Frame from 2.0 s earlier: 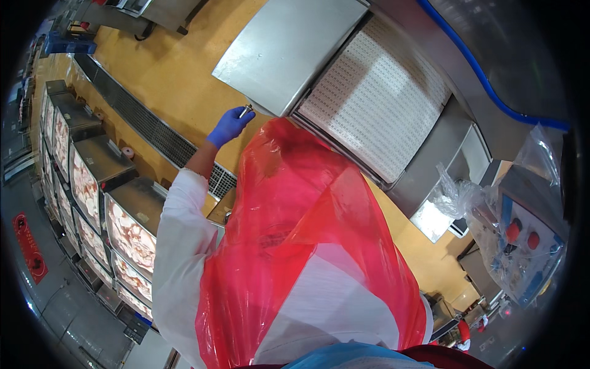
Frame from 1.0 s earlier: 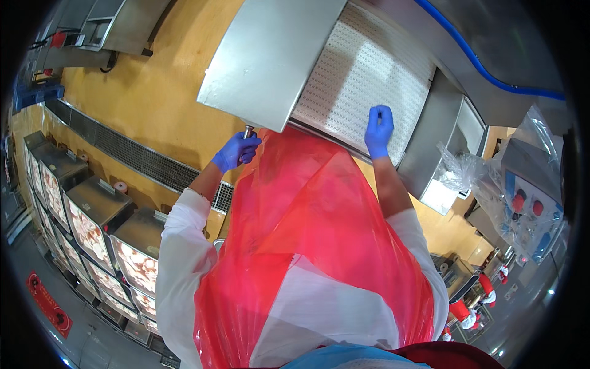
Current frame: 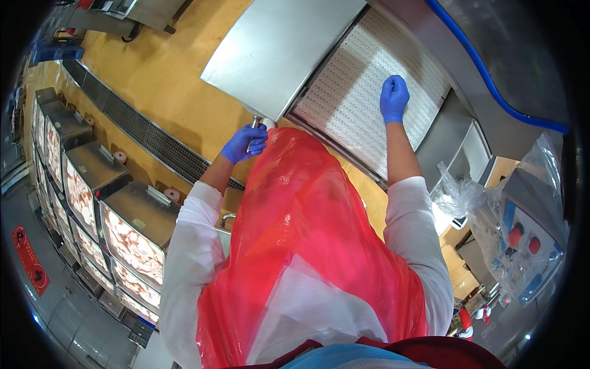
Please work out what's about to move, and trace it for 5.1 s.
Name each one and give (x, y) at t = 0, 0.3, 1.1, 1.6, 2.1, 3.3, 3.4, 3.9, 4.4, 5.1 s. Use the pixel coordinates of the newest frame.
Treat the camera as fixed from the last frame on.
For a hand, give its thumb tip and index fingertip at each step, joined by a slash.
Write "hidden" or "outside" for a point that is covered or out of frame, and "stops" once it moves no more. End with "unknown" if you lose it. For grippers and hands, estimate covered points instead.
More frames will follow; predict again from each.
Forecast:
steel machine adjustment handle: (252, 135) (247, 129) (247, 126) (248, 123) (245, 125) (247, 128) (251, 130) (253, 129) (252, 127) (245, 125)
left hand: (262, 129)/(259, 131) (261, 124)/(253, 128) (261, 123)/(252, 127) (260, 118)/(255, 125) (259, 118)/(250, 127) (260, 129)/(247, 134) (261, 130)/(249, 136) (262, 128)/(251, 132) (260, 121)/(256, 129) (255, 121)/(244, 131)
right hand: (387, 79)/(388, 83) (354, 98)/(357, 104) (358, 86)/(361, 90) (345, 94)/(356, 90) (355, 77)/(365, 74) (332, 106)/(356, 88) (334, 104)/(357, 87) (337, 101)/(359, 85) stops

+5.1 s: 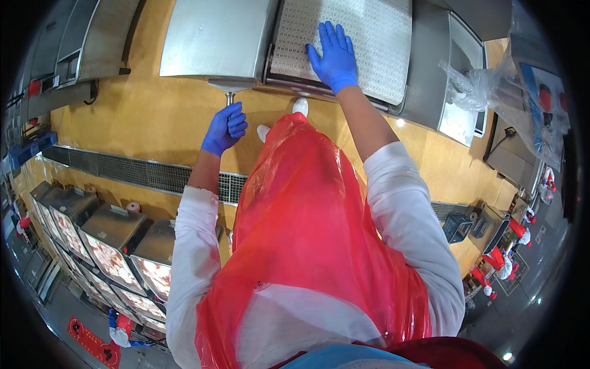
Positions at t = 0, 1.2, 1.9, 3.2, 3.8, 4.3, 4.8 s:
steel machine adjustment handle: (230, 111) (226, 109) (239, 109) (237, 105) (235, 108) (242, 110) (237, 112)
left hand: (239, 103)/(231, 117) (243, 104)/(234, 112) (251, 101)/(243, 110) (248, 98)/(241, 106) (247, 102)/(243, 110) (251, 103)/(248, 111) (249, 107)/(240, 116)
right hand: (309, 46)/(323, 23) (310, 48)/(325, 26) (313, 48)/(327, 26) (305, 51)/(322, 30) (330, 98)/(334, 88) (330, 94)/(337, 80) (328, 106)/(334, 93)

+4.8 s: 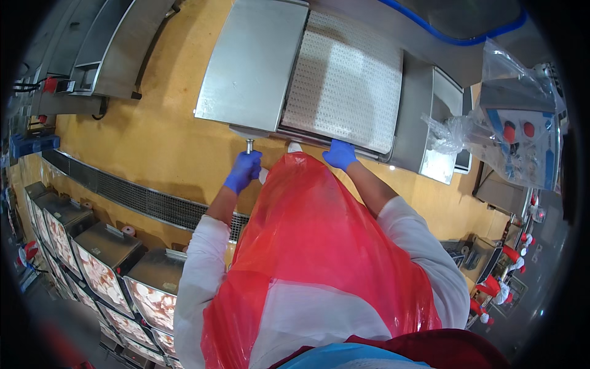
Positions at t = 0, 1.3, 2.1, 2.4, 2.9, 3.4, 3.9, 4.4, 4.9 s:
steel machine adjustment handle: (249, 156) (254, 154) (252, 154) (242, 153) (247, 154) (248, 157) (248, 157) (248, 157) (235, 152)
left hand: (259, 152)/(251, 159) (263, 152)/(257, 159) (260, 149)/(253, 156) (254, 150)/(247, 156) (255, 150)/(249, 152) (333, 112)/(331, 91) (340, 90)/(340, 73) (311, 132)/(310, 128) (245, 152)/(237, 156)

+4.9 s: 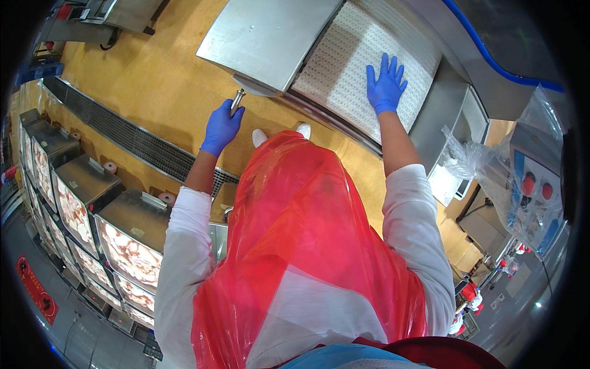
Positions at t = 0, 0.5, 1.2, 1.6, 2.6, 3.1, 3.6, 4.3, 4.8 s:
steel machine adjustment handle: (233, 106) (235, 108) (249, 113) (245, 111) (245, 111) (246, 105) (247, 108) (244, 104) (236, 102)
left hand: (244, 109)/(235, 111) (254, 110)/(246, 115) (259, 112)/(254, 118) (257, 111)/(250, 116) (254, 110)/(247, 111) (255, 106)/(248, 107) (256, 109)/(249, 112) (252, 105)/(245, 109) (246, 104)/(239, 109)

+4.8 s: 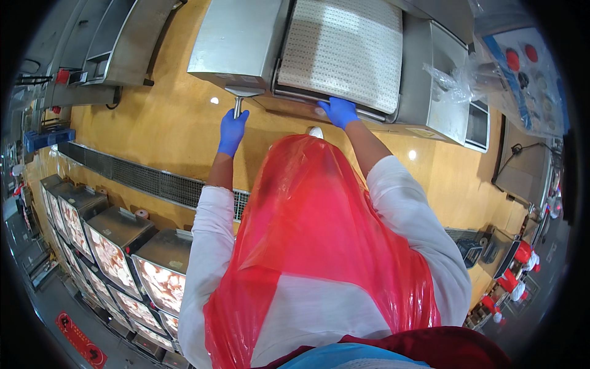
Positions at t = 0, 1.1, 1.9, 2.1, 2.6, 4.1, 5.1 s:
steel machine adjustment handle: (237, 113) (243, 112) (252, 115) (249, 115) (238, 117) (240, 118) (248, 118)
left hand: (246, 112)/(242, 119) (255, 110)/(250, 117) (257, 112)/(254, 122) (255, 113)/(251, 121) (256, 118)/(250, 121) (248, 129)/(235, 121) (259, 135)/(246, 124)
right hand: (318, 102)/(331, 101) (323, 103)/(336, 102) (323, 104)/(336, 103) (322, 106)/(334, 105) (321, 107)/(334, 103) (223, 115)/(236, 120) (239, 121)/(249, 120)

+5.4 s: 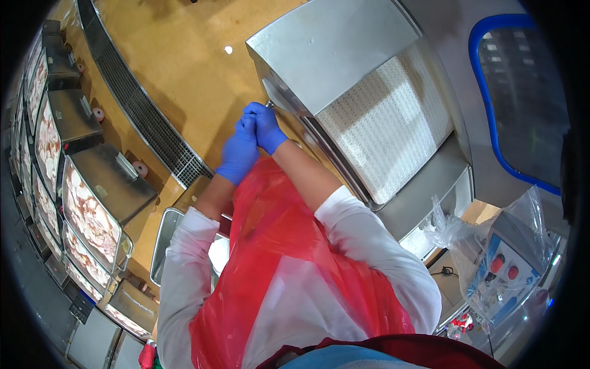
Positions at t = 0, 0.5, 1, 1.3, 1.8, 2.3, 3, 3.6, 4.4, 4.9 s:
left hand: (251, 136)/(250, 114) (252, 138)/(252, 117) (265, 138)/(258, 122) (269, 132)/(257, 117) (277, 112)/(268, 123) (276, 116)/(263, 121) (276, 117)/(265, 125) stops
right hand: (246, 109)/(246, 113) (244, 112)/(246, 115) (252, 112)/(259, 118) (301, 133)/(306, 126) (362, 110)/(385, 98) unknown

